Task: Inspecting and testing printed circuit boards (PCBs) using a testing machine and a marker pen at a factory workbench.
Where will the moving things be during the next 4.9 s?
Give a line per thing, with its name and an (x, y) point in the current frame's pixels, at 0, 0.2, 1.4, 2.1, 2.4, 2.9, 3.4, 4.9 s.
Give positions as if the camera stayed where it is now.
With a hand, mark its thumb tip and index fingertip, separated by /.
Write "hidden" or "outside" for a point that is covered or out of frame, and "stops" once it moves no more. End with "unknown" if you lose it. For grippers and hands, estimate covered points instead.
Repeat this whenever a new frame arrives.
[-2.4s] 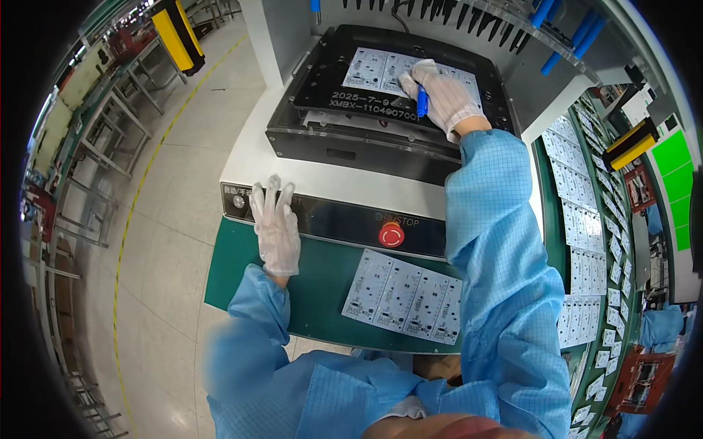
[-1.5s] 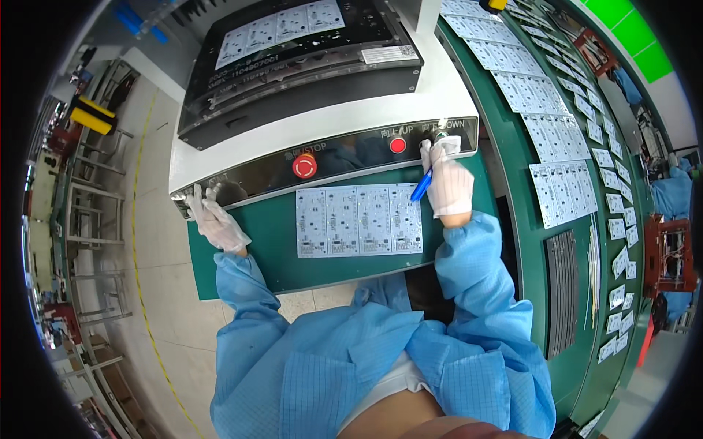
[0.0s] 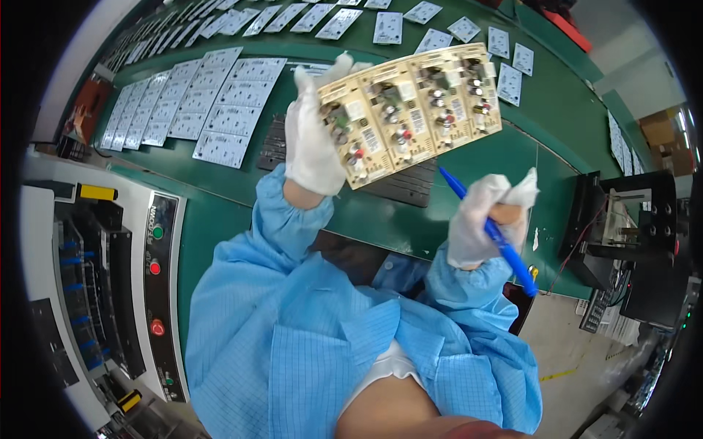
blue marker pen: (490, 232) (448, 216) (531, 185) (479, 191) (495, 141) (521, 144) (464, 171) (531, 121)
white and tan four-board PCB panel: (410, 112) (420, 114) (398, 132) (375, 161) (387, 133) (356, 101) (379, 105) (515, 35)
left hand: (298, 78)/(347, 65) (310, 67)/(368, 61) (296, 80)/(348, 80) (278, 108)/(328, 133) (304, 82)/(316, 73) (241, 104)/(291, 95) (252, 82)/(239, 55) (554, 26)/(546, 17)
right hand: (501, 184)/(512, 172) (439, 165)/(439, 187) (533, 148)/(522, 166) (451, 163)/(453, 134) (458, 120)/(455, 105) (502, 99)/(492, 83) (437, 128)/(444, 124) (532, 107)/(538, 104)

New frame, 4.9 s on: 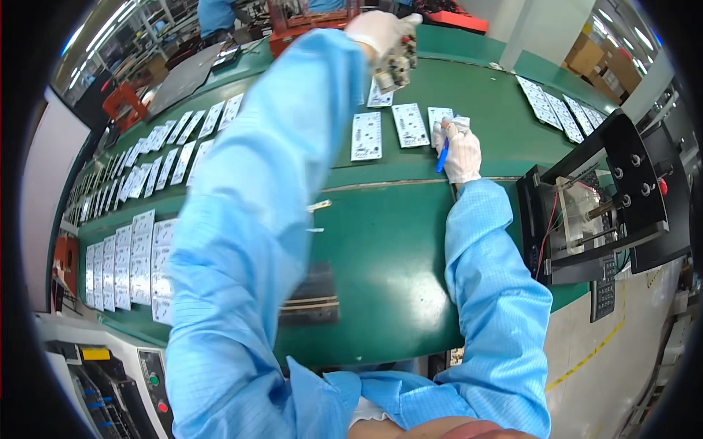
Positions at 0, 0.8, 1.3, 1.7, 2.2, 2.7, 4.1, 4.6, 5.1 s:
blue marker pen: (444, 153) (439, 150) (463, 139) (472, 142) (500, 113) (516, 115) hidden hidden (264, 277)
thin tan PCB edge strips: (309, 303) (309, 303) (362, 285) (372, 236) (271, 219) (271, 219) (271, 219) (271, 219) hidden
white four-board PCB panel: (538, 102) (538, 102) (538, 102) (538, 102) (538, 102) (530, 100) hidden hidden (163, 290)
left hand: (413, 35)/(405, 29) (441, 74)/(441, 52) (347, 311)/(339, 275) (343, 249)/(333, 245) (306, 319)/(289, 285) (316, 343)/(300, 294) (329, 340)/(312, 289) (334, 319)/(321, 275) (129, 408)/(110, 401)
right hand: (439, 136)/(444, 129) (446, 137)/(445, 131) (458, 121)/(463, 118) (467, 126)/(469, 125) (508, 107)/(516, 109) (524, 110)/(528, 113) unknown

